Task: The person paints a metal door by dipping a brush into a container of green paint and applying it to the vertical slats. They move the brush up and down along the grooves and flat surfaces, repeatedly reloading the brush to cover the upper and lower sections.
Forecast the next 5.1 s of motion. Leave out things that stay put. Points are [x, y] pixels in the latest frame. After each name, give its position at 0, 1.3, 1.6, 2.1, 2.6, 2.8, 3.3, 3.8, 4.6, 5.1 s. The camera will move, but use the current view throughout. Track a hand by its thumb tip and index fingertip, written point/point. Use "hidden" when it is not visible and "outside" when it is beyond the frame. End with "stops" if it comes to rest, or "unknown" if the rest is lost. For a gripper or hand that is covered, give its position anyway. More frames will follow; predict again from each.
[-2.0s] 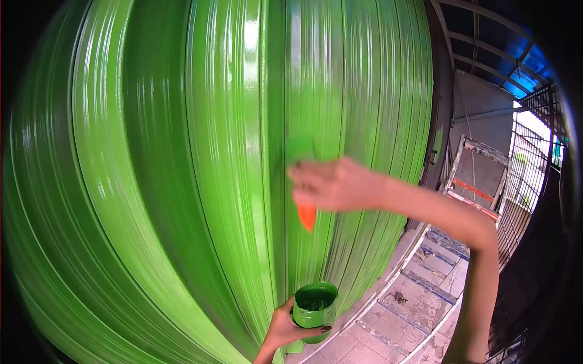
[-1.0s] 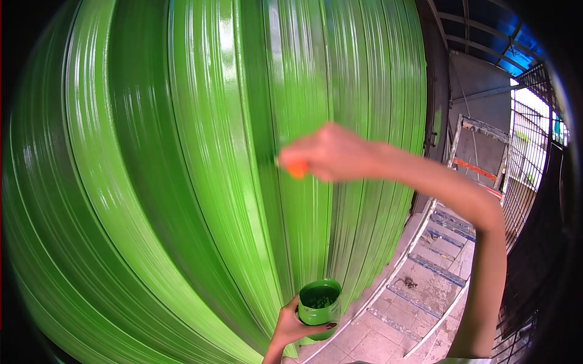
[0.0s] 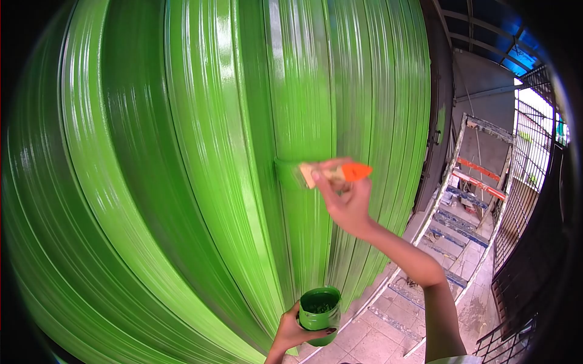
paintbrush with orange-tipped handle: [322, 174] [320, 151] [324, 213] [321, 200] [320, 123] [301, 87] outside [343, 106] [343, 46] [344, 150]
green paint container: [319, 315] [319, 318] [314, 319] [314, 321] [311, 319] [307, 323] [310, 314] [311, 315] [323, 313] [353, 311]
left hand: [331, 331]/[319, 301] [330, 334]/[317, 304] [326, 335]/[313, 305] [326, 337]/[314, 307] [323, 334]/[309, 305] [320, 339]/[306, 309] [320, 334]/[309, 302] [321, 335]/[310, 302] [336, 330]/[322, 299] [371, 321]/[349, 300]
right hand: [317, 169]/[318, 164] [313, 151]/[317, 147] [320, 211]/[323, 207] [314, 202]/[315, 197] [311, 126]/[316, 129] [291, 88]/[292, 82] outside [350, 112]/[346, 111] [342, 51]/[341, 48] [351, 146]/[352, 154]

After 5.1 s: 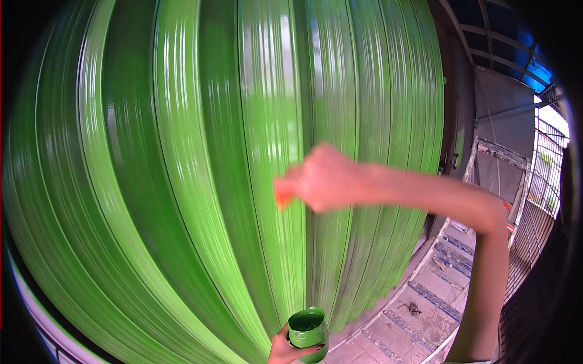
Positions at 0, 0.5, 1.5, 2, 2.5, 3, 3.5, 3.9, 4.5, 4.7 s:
paintbrush with orange-tipped handle: [289, 187] [293, 178] outside outside hidden hidden outside outside [364, 354] [371, 328]
green paint container: [308, 333] [325, 351] outside outside outside outside outside outside outside [332, 349]
left hand: [322, 347]/[308, 322] [341, 360]/[318, 340] outside/[227, 363] outside outside outside outside outside outside [350, 358]/[324, 342]
right hand: [296, 183]/[296, 191] [289, 196]/[300, 182] outside/[402, 363] outside unknown

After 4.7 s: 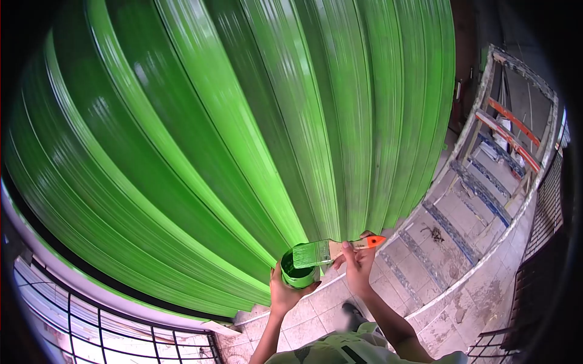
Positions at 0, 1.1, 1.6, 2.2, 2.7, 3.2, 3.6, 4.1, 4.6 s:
paintbrush with orange-tipped handle: [337, 249] [339, 228] [347, 273] [343, 275] [335, 272] stops
green paint container: [300, 268] [309, 239] [329, 278] [329, 288] [327, 296] stops
left hand: [318, 282]/[293, 259] [323, 247]/[300, 229] [336, 283]/[323, 271] [335, 292]/[326, 284] [334, 299]/[323, 293] [335, 298]/[327, 292] unknown
right hand: [346, 243]/[355, 237] [345, 226]/[344, 225] [351, 272]/[351, 271] [346, 274]/[344, 272] [336, 271]/[334, 270] stops

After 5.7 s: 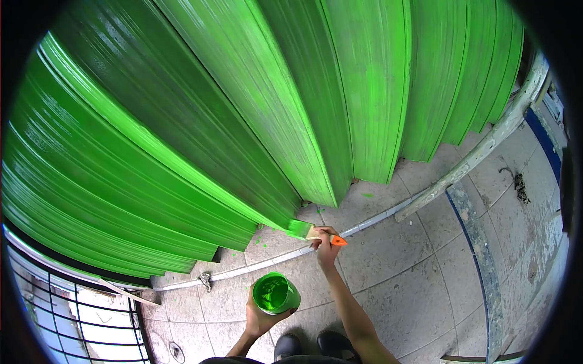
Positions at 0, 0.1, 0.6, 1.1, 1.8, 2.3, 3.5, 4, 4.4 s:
paintbrush with orange-tipped handle: [316, 234] [317, 232] [305, 219] [306, 210] [321, 219] [313, 217] [319, 218] [289, 196] [285, 205]
right hand: [319, 229]/[314, 229] [320, 230]/[316, 230] [315, 216]/[307, 215] [319, 209]/[311, 206] [324, 216]/[319, 216] [313, 211]/[309, 211] [322, 212]/[318, 214] [303, 192]/[292, 193] [285, 197]/[280, 199]

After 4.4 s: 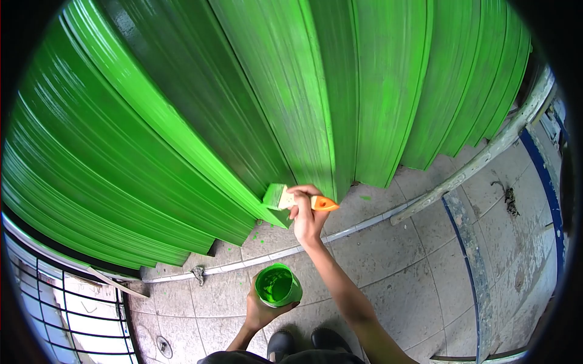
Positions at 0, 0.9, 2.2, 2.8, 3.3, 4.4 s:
paintbrush with orange-tipped handle: [297, 199] [285, 226] [228, 280] [242, 277] [253, 282] [294, 275]
green paint container: [277, 286] [250, 274] [209, 270] [224, 268] [239, 268] [258, 272]
left hand: [296, 304]/[271, 272] [262, 286]/[230, 260] [219, 271]/[194, 267] [234, 273]/[200, 258] [253, 280]/[216, 257] [277, 287]/[244, 258]
right hand: [298, 192]/[293, 193] [304, 214]/[293, 210] [214, 276]/[220, 274] [229, 282]/[226, 268] [260, 299]/[240, 288] [315, 282]/[304, 283]

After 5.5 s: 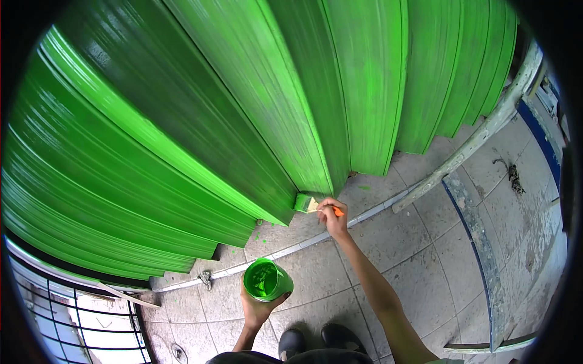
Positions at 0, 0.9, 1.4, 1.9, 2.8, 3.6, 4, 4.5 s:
paintbrush with orange-tipped handle: [317, 207] [319, 213] [313, 207] [307, 194] [304, 173] [303, 183] [298, 174] [314, 210]
right hand: [323, 207]/[319, 210] [324, 209]/[320, 214] [319, 207]/[314, 211] [314, 194]/[308, 199] [325, 177]/[315, 179] [325, 186]/[316, 188] [311, 171]/[303, 177] [324, 204]/[318, 209]

